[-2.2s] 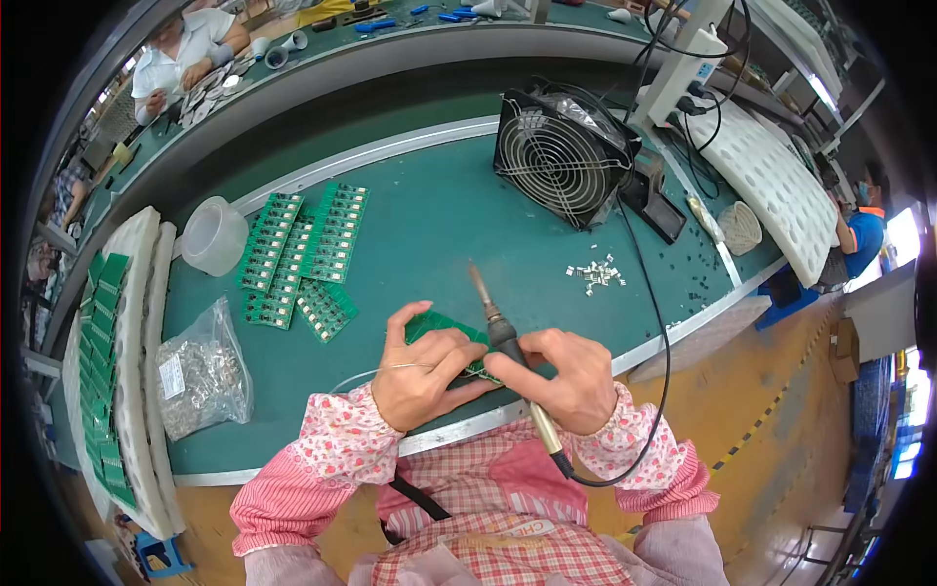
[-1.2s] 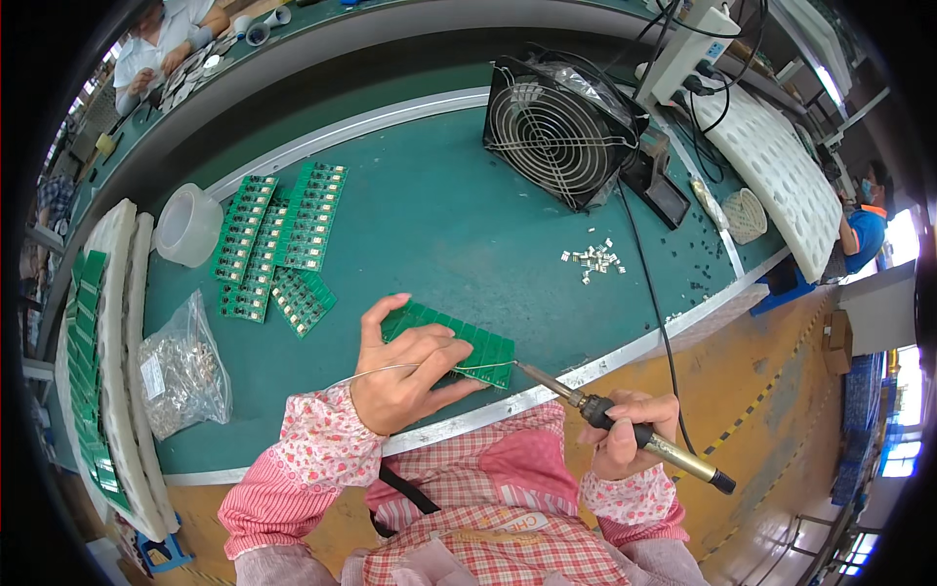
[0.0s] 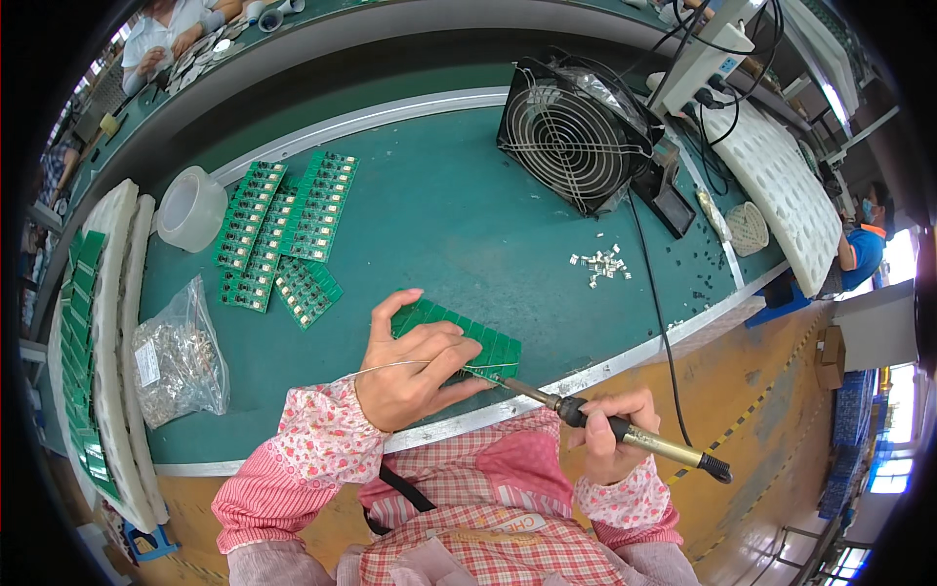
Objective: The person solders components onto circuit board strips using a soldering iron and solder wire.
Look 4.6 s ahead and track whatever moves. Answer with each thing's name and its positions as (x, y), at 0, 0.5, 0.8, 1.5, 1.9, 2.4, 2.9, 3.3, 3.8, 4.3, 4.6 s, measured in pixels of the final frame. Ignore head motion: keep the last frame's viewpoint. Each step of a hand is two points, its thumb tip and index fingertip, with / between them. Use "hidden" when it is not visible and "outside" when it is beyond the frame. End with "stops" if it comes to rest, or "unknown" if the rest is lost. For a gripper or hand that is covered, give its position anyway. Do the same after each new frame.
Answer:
soldering iron: (597, 422) (591, 384) (551, 359) (553, 348) (551, 358) (599, 389) (584, 409) (576, 409) (577, 378) (579, 378) (607, 370)
solder wire: (414, 362) (413, 353) (411, 327) (315, 286) (372, 308) (366, 308) (372, 318) (371, 320) stops
left hand: (479, 382)/(474, 350) (482, 374)/(475, 348) (488, 361)/(477, 335) (409, 326)/(389, 274) (459, 355)/(440, 316) (453, 352)/(438, 325) (449, 360)/(439, 335) stops
right hand: (579, 412)/(588, 409) (570, 382)/(580, 364) (516, 374)/(531, 351) (522, 350)/(533, 335) (524, 364)/(531, 349) (567, 383)/(582, 364) (570, 408)/(585, 389) (571, 416)/(585, 396) (571, 361)/(584, 366) (577, 354)/(586, 365) (599, 359)/(601, 351)

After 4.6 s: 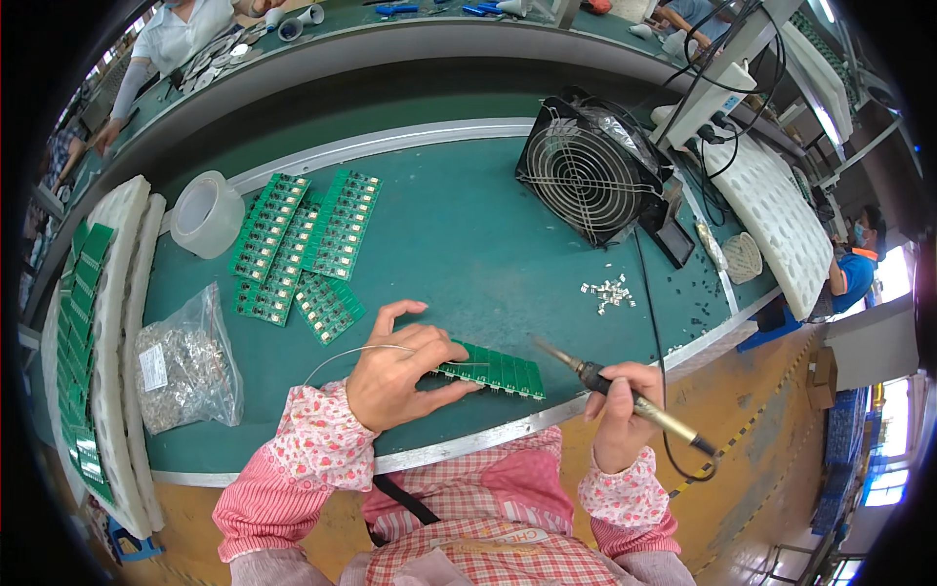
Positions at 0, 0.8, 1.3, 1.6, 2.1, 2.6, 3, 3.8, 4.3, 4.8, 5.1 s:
soldering iron: (616, 390) (578, 379) (579, 373) (582, 372) (582, 372) (588, 371) (610, 396) (541, 450) (539, 414) (532, 398) (535, 392)
green circuit board strip: (479, 365) (479, 353) (474, 350) (471, 345) (476, 346) (478, 346) (478, 366) stops
solder wire: (395, 346) (382, 320) (354, 307) (334, 304) (332, 304) (337, 312) (342, 343) (342, 349) stops
left hand: (471, 382)/(459, 361) (467, 366)/(457, 329) (444, 358)/(431, 316) (418, 356)/(406, 316) (410, 341)/(405, 325) (413, 343)/(412, 328) (418, 378)/(413, 360) unknown
right hand: (610, 379)/(610, 372) (541, 383)/(556, 368) (544, 377)/(557, 367) (546, 375)/(561, 365) (550, 372)/(563, 363) (556, 371)/(569, 362) (575, 401)/(590, 387) (522, 454)/(537, 435) (526, 401)/(537, 397) (521, 385)/(533, 385) (528, 381)/(535, 379)

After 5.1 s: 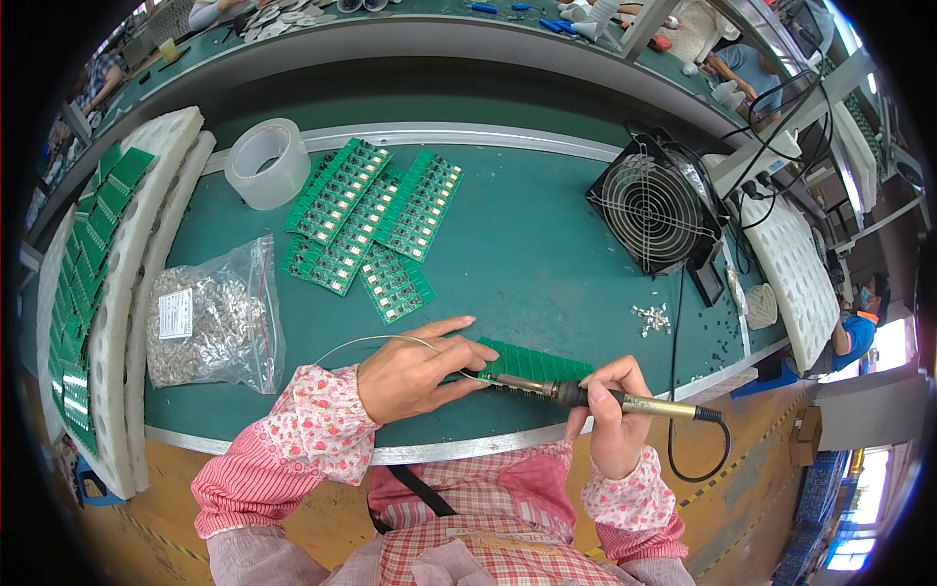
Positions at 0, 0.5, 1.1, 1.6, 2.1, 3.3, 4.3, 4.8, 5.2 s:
soldering iron: (594, 397) (613, 393) (651, 396) (624, 386) hidden (578, 403) (571, 363) (561, 414) (736, 308)
green circuit board strip: (533, 368) (533, 369) (542, 369) (543, 360) (539, 356) (519, 345) (532, 354) (528, 359) (528, 371)
solder wire: (404, 337) (404, 338) (403, 331) (393, 314) (394, 311) (402, 273) (378, 390) (448, 423) (415, 311)
left hand: (469, 387)/(472, 370) (468, 387)/(475, 370) (475, 378)/(477, 361) (478, 357)/(478, 339) (477, 354)/(479, 331) (461, 310)/(479, 280) (436, 382)/(431, 393) (513, 429)/(506, 431) (485, 329)/(482, 334)
right hand: (592, 385)/(593, 386) (611, 381)/(608, 381) (622, 395)/(633, 381) (593, 381)/(610, 370) unknown

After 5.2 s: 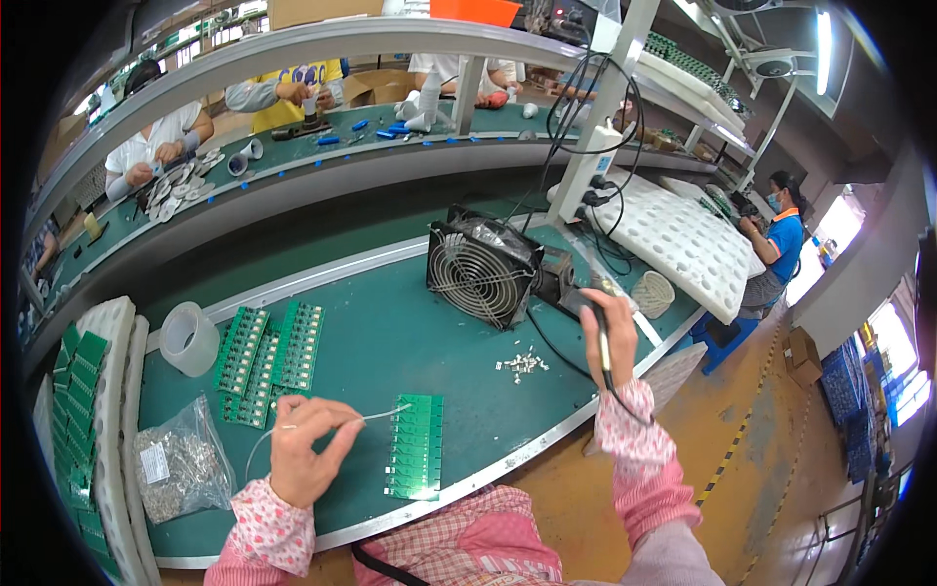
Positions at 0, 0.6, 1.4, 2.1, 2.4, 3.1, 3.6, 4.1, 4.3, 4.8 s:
soldering iron: (597, 316) (592, 321) (489, 404) (486, 407) (484, 410) (487, 411) (484, 410) (486, 411) (486, 411) (492, 416)
solder wire: (299, 426) (318, 395) (323, 394) stops
left hand: (354, 426)/(353, 431) (367, 390)/(364, 395) (380, 408)/(362, 418) (383, 410)/(363, 419) (384, 410)/(364, 419) (383, 408)/(367, 416) stops
right hand: (585, 316)/(587, 298) (582, 325)/(590, 303) (476, 397)/(488, 395) (476, 398)/(489, 397) (474, 402)/(487, 400) (477, 402)/(489, 397) (473, 403)/(485, 398) (474, 407)/(488, 400) (473, 408)/(487, 402) (483, 408)/(496, 404)

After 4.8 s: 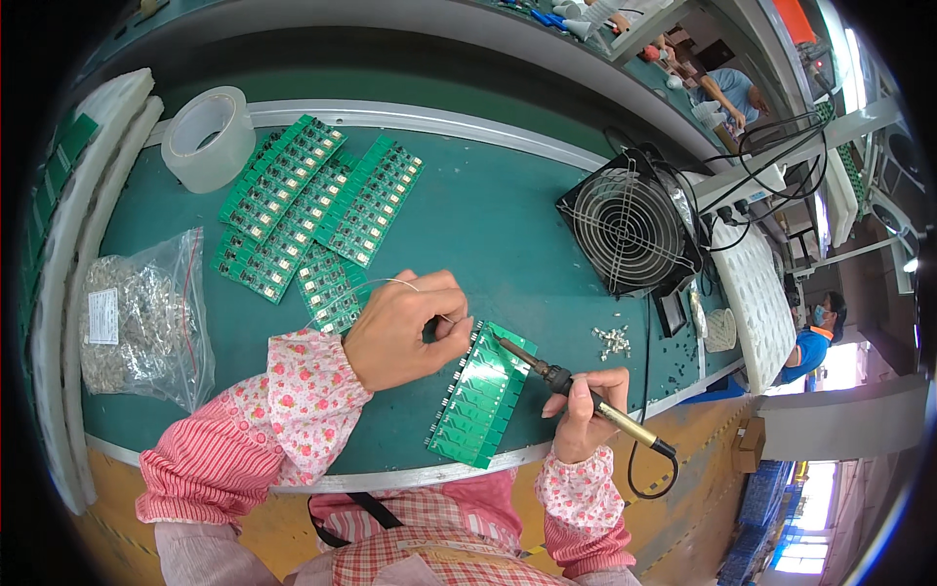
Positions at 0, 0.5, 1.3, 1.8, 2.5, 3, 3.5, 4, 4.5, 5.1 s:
soldering iron: (578, 391) (573, 389) (558, 403) (557, 403) (576, 430) (563, 411) (578, 396) stops
solder wire: (397, 280) (398, 284) (398, 285) (398, 285) (403, 303) (404, 314) (388, 299) (391, 301) (394, 305) (399, 305)
right hand: (576, 380)/(585, 378) (568, 377)/(579, 377) (540, 390)/(559, 390) (539, 391)/(557, 390) (555, 434)/(582, 426) (518, 417)/(563, 402) (577, 386)/(584, 385) stops

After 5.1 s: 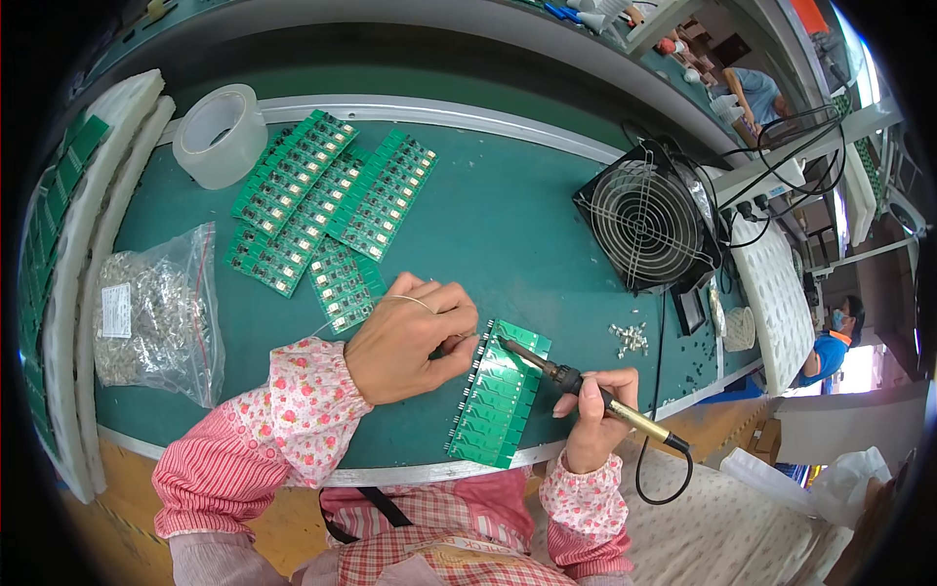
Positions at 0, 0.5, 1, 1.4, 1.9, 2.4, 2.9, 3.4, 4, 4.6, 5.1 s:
soldering iron: (587, 390) (584, 388) (593, 403) (583, 399) (570, 412) stops
right hand: (585, 381)/(593, 378) (580, 379)/(589, 378) (591, 391)/(599, 390) (578, 387)/(590, 387) (560, 403)/(578, 402) (552, 404)/(570, 405) (569, 406)/(586, 406) (562, 409)/(578, 407) stops

